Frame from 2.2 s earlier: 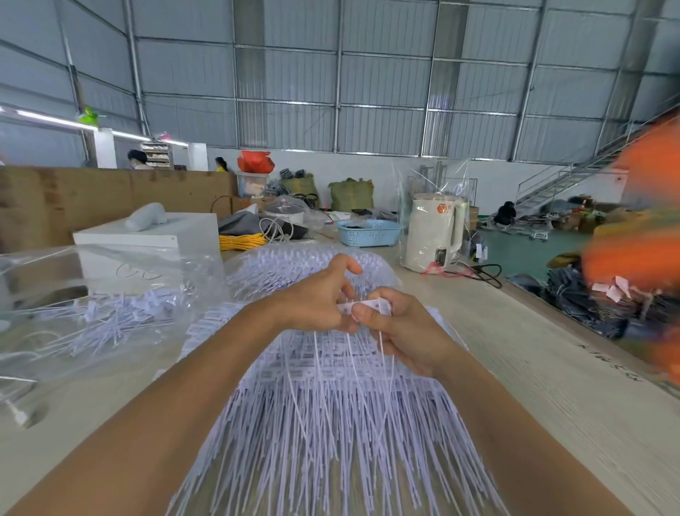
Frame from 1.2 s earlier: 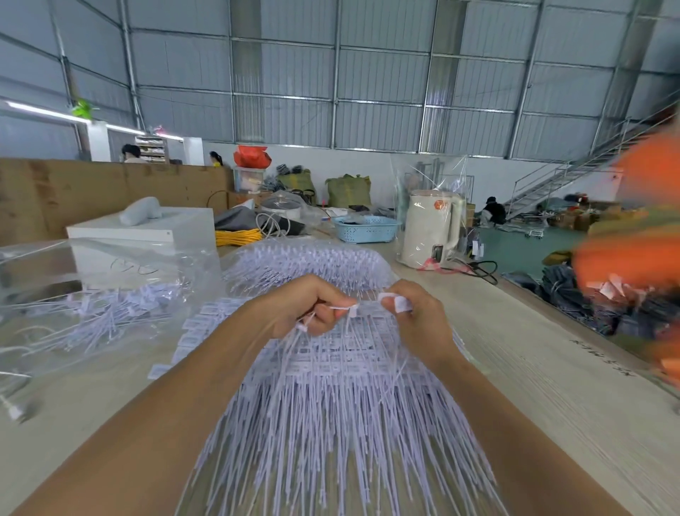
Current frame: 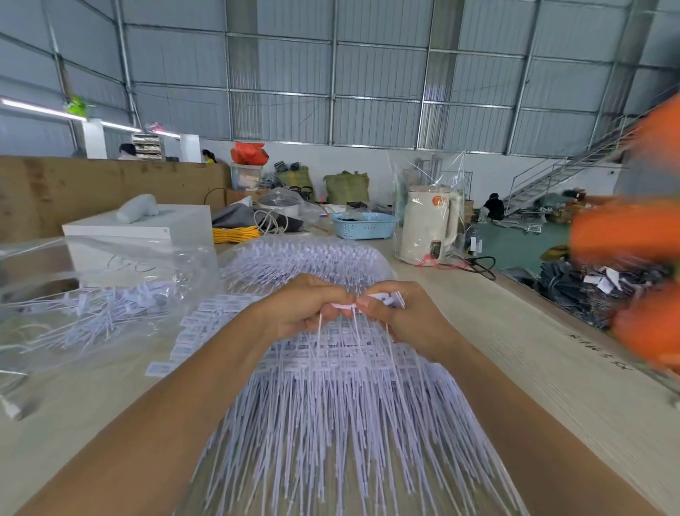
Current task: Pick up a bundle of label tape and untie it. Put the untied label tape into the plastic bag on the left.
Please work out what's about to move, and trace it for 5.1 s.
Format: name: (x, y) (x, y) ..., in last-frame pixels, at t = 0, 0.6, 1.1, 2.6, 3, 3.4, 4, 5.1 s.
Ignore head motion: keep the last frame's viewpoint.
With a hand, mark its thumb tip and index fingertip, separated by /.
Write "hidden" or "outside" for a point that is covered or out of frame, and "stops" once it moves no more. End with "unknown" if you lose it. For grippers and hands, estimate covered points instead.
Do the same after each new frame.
white label tie bundle: (359, 313) (345, 311) (363, 309) (377, 258) (370, 273) (372, 288) (152, 293) (146, 293)
left hand: (353, 301)/(349, 311) (341, 299)/(334, 309) (344, 322)/(352, 302) (357, 239)/(353, 230) (354, 247)/(358, 242) (382, 301)/(383, 318) (116, 321)/(120, 340) (129, 291)/(122, 295)
right hand: (361, 297)/(365, 313) (391, 283)/(394, 294) (346, 295)/(362, 306) (350, 241)/(352, 248) (340, 255)/(342, 260) (373, 252)/(382, 256) (131, 294)/(163, 266) (207, 315)/(202, 315)

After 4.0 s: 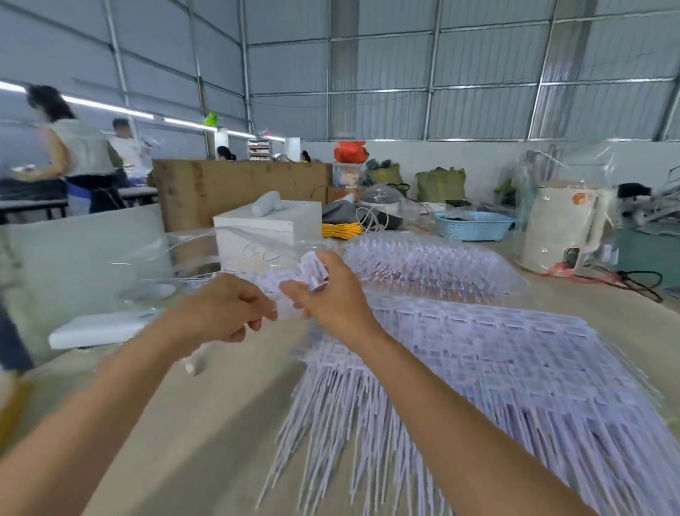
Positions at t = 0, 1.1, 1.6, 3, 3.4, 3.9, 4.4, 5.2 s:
white label tie bundle: (297, 281) (283, 280) hidden hidden hidden hidden hidden hidden
white label tie bundle: hidden hidden (440, 338) (520, 294) (515, 303) (539, 310) (548, 330) (543, 335)
left hand: (269, 304)/(272, 321) (270, 277)/(264, 280) (488, 357)/(473, 328) (516, 292)/(500, 284) (484, 315)/(473, 303) (574, 280)/(554, 307) (573, 326)/(551, 340) (565, 325)/(559, 342)
right hand: (282, 280)/(304, 257) (336, 307)/(329, 306) (557, 345)/(551, 354) (643, 305)/(650, 289) (603, 277)/(592, 278) (573, 288)/(570, 302) (575, 327)/(580, 341) (566, 319)/(568, 331)

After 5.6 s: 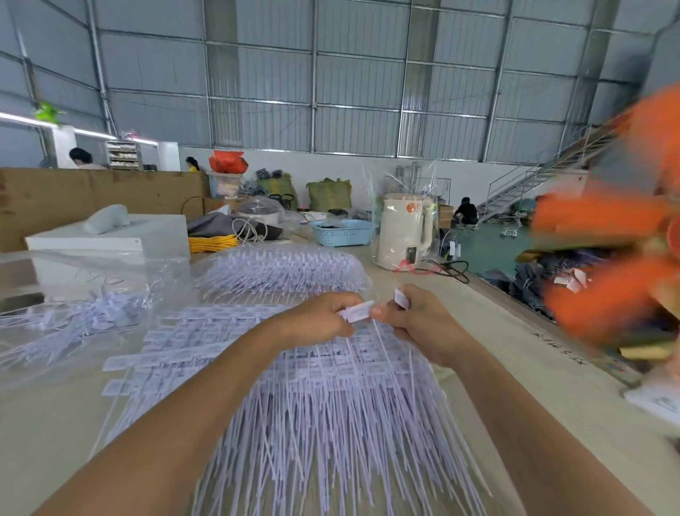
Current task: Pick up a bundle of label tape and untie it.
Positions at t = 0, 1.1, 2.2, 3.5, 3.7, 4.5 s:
white label tie bundle: (359, 317) (350, 328) (325, 329) (313, 325) (310, 325) (307, 329)
left hand: (354, 329)/(367, 324) (355, 318)/(337, 339) (323, 320)/(313, 342) (314, 345)/(311, 317) (308, 338)/(296, 332) (296, 323)/(279, 337)
right hand: (369, 306)/(394, 305) (376, 309)/(372, 315) (324, 323)/(333, 327) (297, 317)/(316, 321) (309, 313)/(322, 318) (336, 318)/(325, 321)

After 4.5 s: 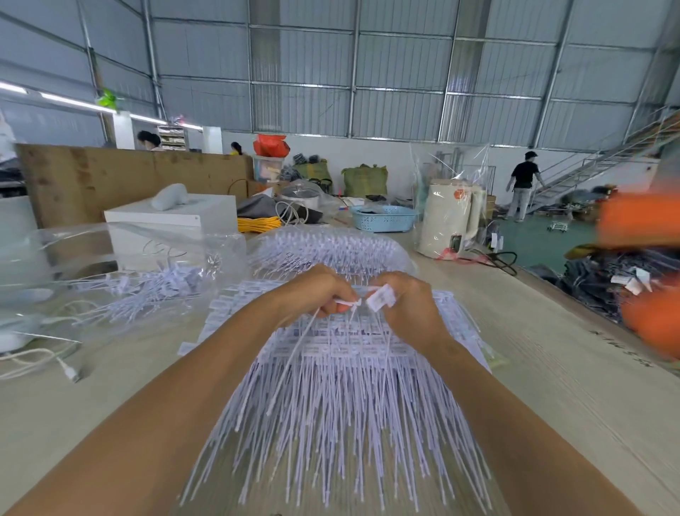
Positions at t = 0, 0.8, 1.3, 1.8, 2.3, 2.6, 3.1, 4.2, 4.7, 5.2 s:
white label tie bundle: (363, 306) (367, 302) (365, 305) (369, 294) (377, 297) (378, 298) (367, 306) (396, 271) (413, 239) (361, 264)
left hand: (353, 300)/(340, 311) (362, 310)/(352, 308) (353, 293)/(342, 303) (348, 305)/(340, 312) (363, 312)/(365, 289) (355, 292)/(353, 307) (350, 297)/(349, 306) (353, 313)/(352, 327) (444, 271)/(431, 269) (359, 282)/(368, 292)
right hand: (390, 298)/(379, 300) (361, 299)/(381, 301) (379, 300)/(368, 302) (375, 284)/(383, 282) (362, 296)/(375, 293) (360, 299)/(368, 294) (365, 305)/(364, 297) (368, 267)/(375, 265) (408, 205)/(408, 215) (348, 236)/(363, 240)

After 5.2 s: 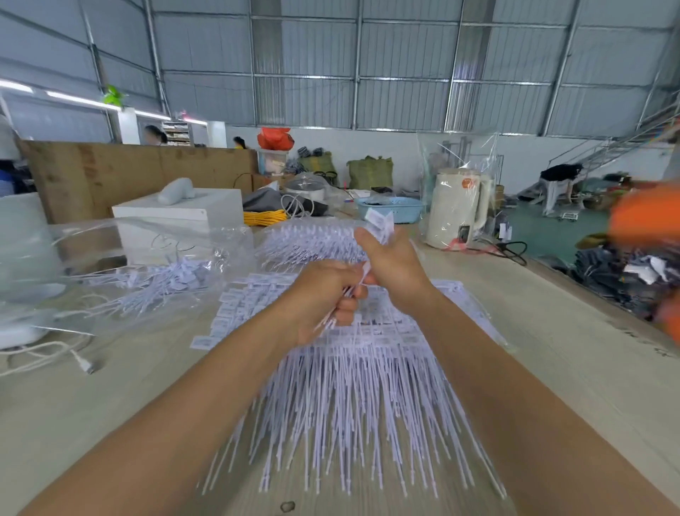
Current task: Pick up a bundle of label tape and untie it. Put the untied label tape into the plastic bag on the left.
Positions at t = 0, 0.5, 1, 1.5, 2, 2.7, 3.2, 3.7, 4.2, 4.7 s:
white label tie bundle: (368, 255) (169, 282) (141, 280) hidden hidden hidden hidden hidden hidden hidden
white label tie bundle: hidden hidden (315, 322) (315, 322) (335, 319) (349, 305) (376, 285) (380, 282) (380, 296) (380, 289)
left hand: (366, 274)/(376, 283) (153, 300)/(148, 322) (115, 286)/(113, 288) (157, 286)/(153, 282) (330, 314)/(337, 298) (352, 309)/(343, 301) (390, 272)/(371, 284) (381, 268)/(370, 283) (381, 286)/(371, 297) (380, 276)/(373, 287)
right hand: (355, 227)/(369, 231) (223, 294)/(236, 269) (199, 301)/(186, 301) (219, 290)/(208, 289) (389, 304)/(380, 307) (379, 297)/(373, 297) (392, 270)/(391, 277) (390, 273)/(386, 275) (405, 272)/(407, 281) (370, 280)/(372, 285)

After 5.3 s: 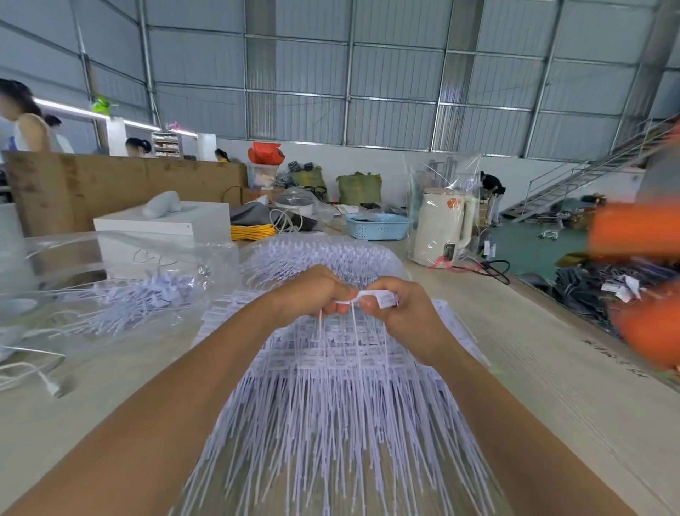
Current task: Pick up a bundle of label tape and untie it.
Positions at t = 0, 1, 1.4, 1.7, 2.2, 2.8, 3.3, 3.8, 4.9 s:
white label tie bundle: (361, 309) (352, 318) (355, 313) (360, 309) (359, 299) (414, 292) (375, 290) (360, 290) (341, 290)
left hand: (358, 293)/(346, 310) (341, 308)/(346, 331) (347, 294)/(347, 300) (353, 287)/(339, 308) (350, 285)/(333, 290) (339, 270)/(316, 283) (350, 270)/(336, 289) (351, 254)/(342, 280) (324, 298)/(323, 318)
right hand: (359, 297)/(362, 301) (352, 285)/(356, 304) (356, 294)/(364, 302) (348, 294)/(359, 299) (359, 297)/(360, 296) (396, 270)/(407, 281) (354, 263)/(362, 273) (341, 281)/(345, 283) (332, 276)/(332, 286)

